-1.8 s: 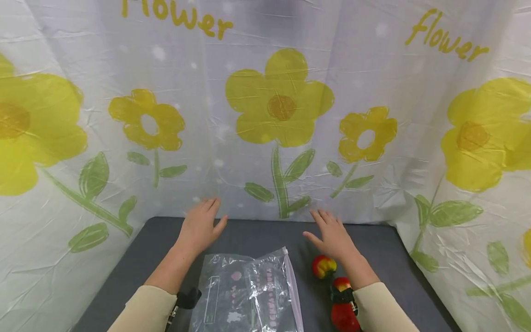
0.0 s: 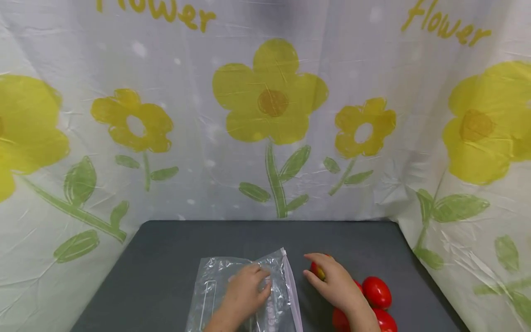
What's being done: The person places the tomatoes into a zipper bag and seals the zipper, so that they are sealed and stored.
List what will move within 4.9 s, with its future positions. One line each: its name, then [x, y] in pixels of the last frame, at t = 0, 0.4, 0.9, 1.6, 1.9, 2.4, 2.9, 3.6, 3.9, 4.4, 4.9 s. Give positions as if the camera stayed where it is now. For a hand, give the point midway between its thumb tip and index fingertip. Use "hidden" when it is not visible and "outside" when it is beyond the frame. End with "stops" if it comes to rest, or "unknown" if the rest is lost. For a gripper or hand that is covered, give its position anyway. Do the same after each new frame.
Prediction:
clear plastic zipper bag: [246, 297] [246, 297] [246, 296] [246, 296] [245, 294] [242, 288] [244, 290] [244, 297] [239, 296] [234, 296] [233, 293]
left hand: [265, 278] [267, 302] [269, 311] [268, 297] [262, 288] [255, 274] [242, 266] [255, 277] [275, 299] [263, 304] [241, 286]
right hand: [299, 264] [297, 264] [300, 263] [297, 268] [292, 273] [291, 285] [295, 292] [287, 289] [281, 287] [282, 291] [290, 297]

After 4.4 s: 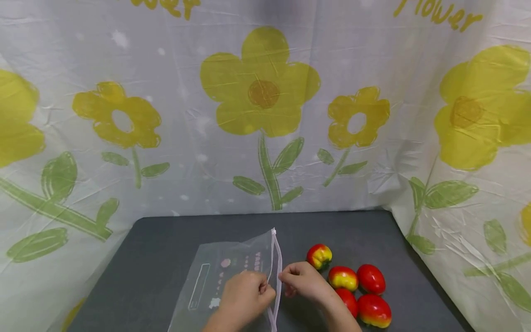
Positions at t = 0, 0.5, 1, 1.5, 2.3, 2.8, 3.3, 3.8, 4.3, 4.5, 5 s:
clear plastic zipper bag: [229, 285] [228, 282] [227, 280] [225, 278] stops
left hand: [257, 292] [235, 276] [229, 280] [236, 276] stops
right hand: [276, 280] [284, 285] [280, 287] [275, 281] [302, 257] [314, 252] [312, 255] [314, 255] [310, 258] [310, 256] [309, 250]

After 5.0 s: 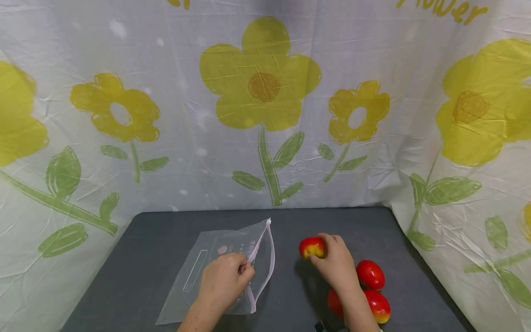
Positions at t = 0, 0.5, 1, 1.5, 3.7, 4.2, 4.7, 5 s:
clear plastic zipper bag: [222, 272] [221, 273] [222, 272] [221, 272] [212, 278] [215, 279] [219, 279] [220, 279]
red and yellow tomato: [313, 248] [304, 245] [280, 251] [270, 258] hidden hidden [218, 255] [218, 255]
right hand: [309, 246] [301, 244] [279, 251] [269, 258] unknown

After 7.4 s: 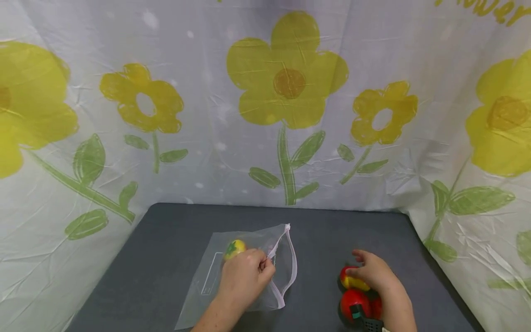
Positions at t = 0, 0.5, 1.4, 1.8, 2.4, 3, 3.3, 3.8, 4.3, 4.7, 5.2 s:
red and yellow tomato: [353, 279] [352, 278] [347, 255] [336, 248] [307, 253] [283, 267] [280, 271] [279, 271] [262, 250] stops
right hand: [342, 260] [340, 264] [341, 247] [330, 239] [300, 247] [272, 264] [268, 270] [267, 274] [265, 277] [269, 272] [297, 255]

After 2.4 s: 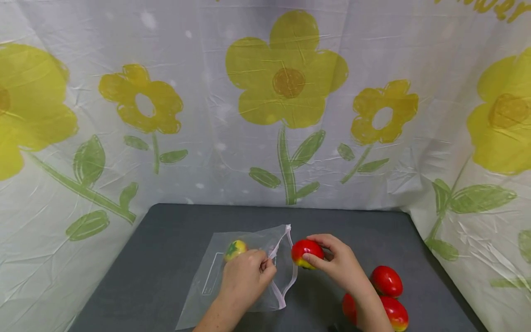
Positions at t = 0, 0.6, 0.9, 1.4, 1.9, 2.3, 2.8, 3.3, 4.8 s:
red and yellow tomato: [307, 254] [284, 267] [280, 271] [279, 271] [262, 250] stops
right hand: [300, 247] [273, 265] [269, 270] [268, 274] [266, 277] [270, 272] [298, 255] [333, 249] [380, 268]

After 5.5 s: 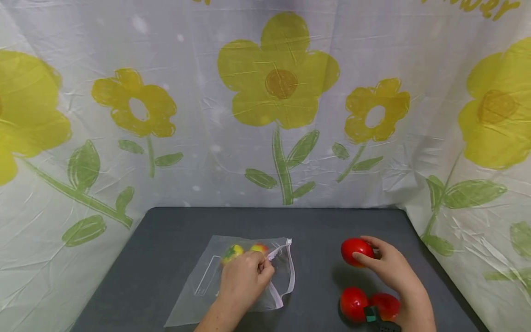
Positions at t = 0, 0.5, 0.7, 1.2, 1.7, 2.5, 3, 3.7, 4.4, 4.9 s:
mostly red tomato: [357, 252] [325, 251] [307, 257] [279, 268] [271, 267] [237, 272] [218, 275] stops
right hand: [351, 246] [322, 246] [303, 252] [276, 264] [263, 272] [254, 277] [256, 274] [293, 257] [338, 263] [347, 283]

